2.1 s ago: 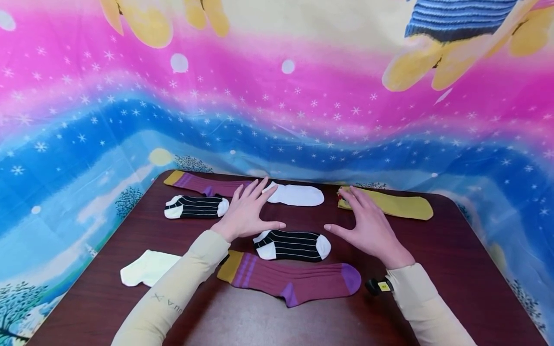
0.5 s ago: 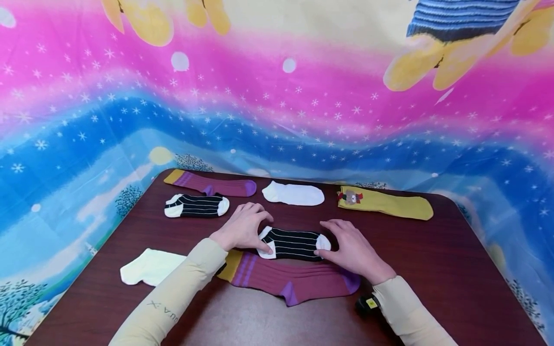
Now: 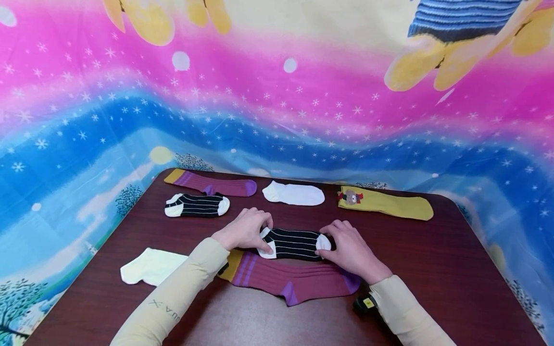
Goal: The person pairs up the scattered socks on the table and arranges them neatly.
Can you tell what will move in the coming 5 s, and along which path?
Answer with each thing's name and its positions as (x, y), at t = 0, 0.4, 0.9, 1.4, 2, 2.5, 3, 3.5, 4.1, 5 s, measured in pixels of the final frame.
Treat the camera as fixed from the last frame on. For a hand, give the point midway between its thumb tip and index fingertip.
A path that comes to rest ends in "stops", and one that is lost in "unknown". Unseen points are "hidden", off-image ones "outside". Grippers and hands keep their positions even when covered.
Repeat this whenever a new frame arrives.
black pinstriped ankle sock: (294, 244) (294, 244) (295, 245) (294, 245) (295, 243) (299, 236) (303, 234) (316, 228) (326, 217) (349, 208)
left hand: (273, 242) (272, 243) (273, 245) (271, 248) (272, 248) (277, 234) (281, 228) (288, 226) (296, 217) (316, 210)
right hand: (322, 244) (321, 247) (323, 249) (325, 251) (328, 243) (335, 235) (340, 233) (355, 222) (366, 212) (391, 203)

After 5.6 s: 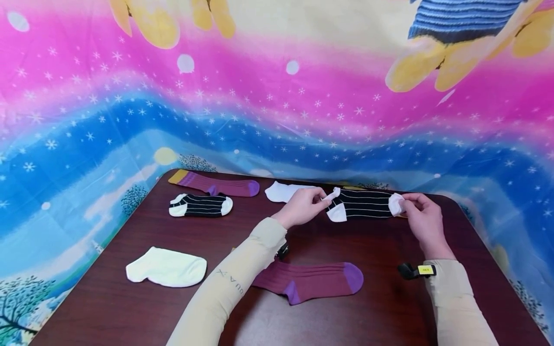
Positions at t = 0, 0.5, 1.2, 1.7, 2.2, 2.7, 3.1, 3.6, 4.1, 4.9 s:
black pinstriped ankle sock: (364, 205) (377, 198) (393, 201) (392, 220) (388, 226) (386, 229) stops
left hand: (332, 204) (343, 197) (360, 201) (362, 218) (360, 221) (357, 223) (355, 222) (357, 206) (350, 193) (331, 187)
right hand: (405, 199) (415, 192) (430, 192) (429, 209) (426, 223) (424, 228) (424, 229) (427, 215) (419, 198) (396, 183)

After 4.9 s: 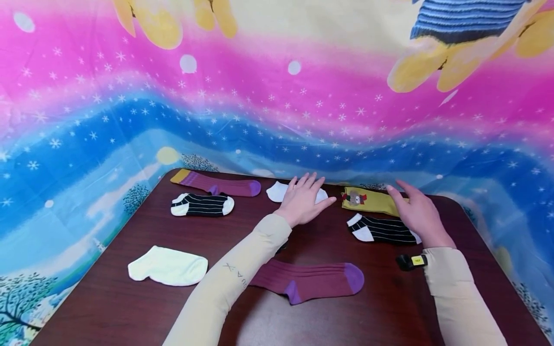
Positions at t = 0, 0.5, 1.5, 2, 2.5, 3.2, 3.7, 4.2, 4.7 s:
left hand: (332, 187) (318, 187) (295, 184) (281, 185) (264, 186) (239, 178) (223, 171) (212, 166) (200, 174)
right hand: (398, 184) (377, 185) (353, 188) (343, 190) unknown

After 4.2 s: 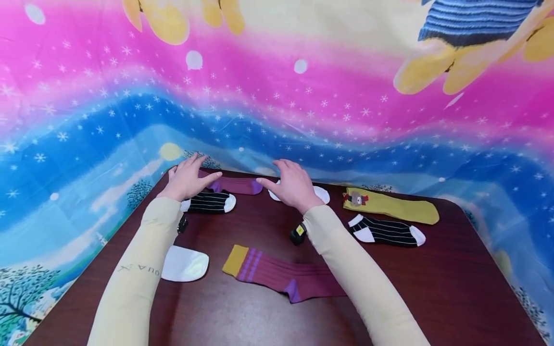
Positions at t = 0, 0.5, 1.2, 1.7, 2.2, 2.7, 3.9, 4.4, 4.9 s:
black pinstriped ankle sock: (206, 203) (206, 203) (210, 201) (218, 205) (225, 207) (227, 203) (241, 196) (249, 193) (260, 189)
left hand: (216, 164) (203, 171) (187, 189) (191, 201) (200, 200) (204, 191) (214, 191) (223, 186) (233, 184)
right hand: (268, 171) (259, 172) (252, 193) (250, 201) (251, 210) (255, 208) (270, 197) (280, 193) (291, 188)

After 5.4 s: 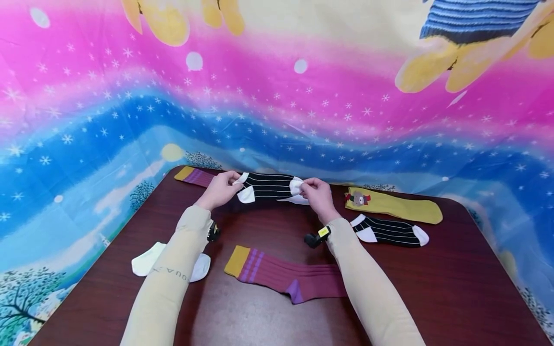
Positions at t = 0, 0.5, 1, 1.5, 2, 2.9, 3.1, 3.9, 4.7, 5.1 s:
black pinstriped ankle sock: (269, 187) (282, 185) (297, 185) (309, 186) (324, 190) (352, 194) (357, 196) (375, 205) (389, 219) (396, 221)
left hand: (245, 183) (258, 181) (271, 179) (283, 181) (298, 185) (324, 194) (329, 196) (344, 203) (356, 216) (365, 218)
right hand: (304, 186) (317, 183) (332, 183) (345, 183) (361, 183) (388, 184) (394, 185) (415, 196) (429, 212) (436, 215)

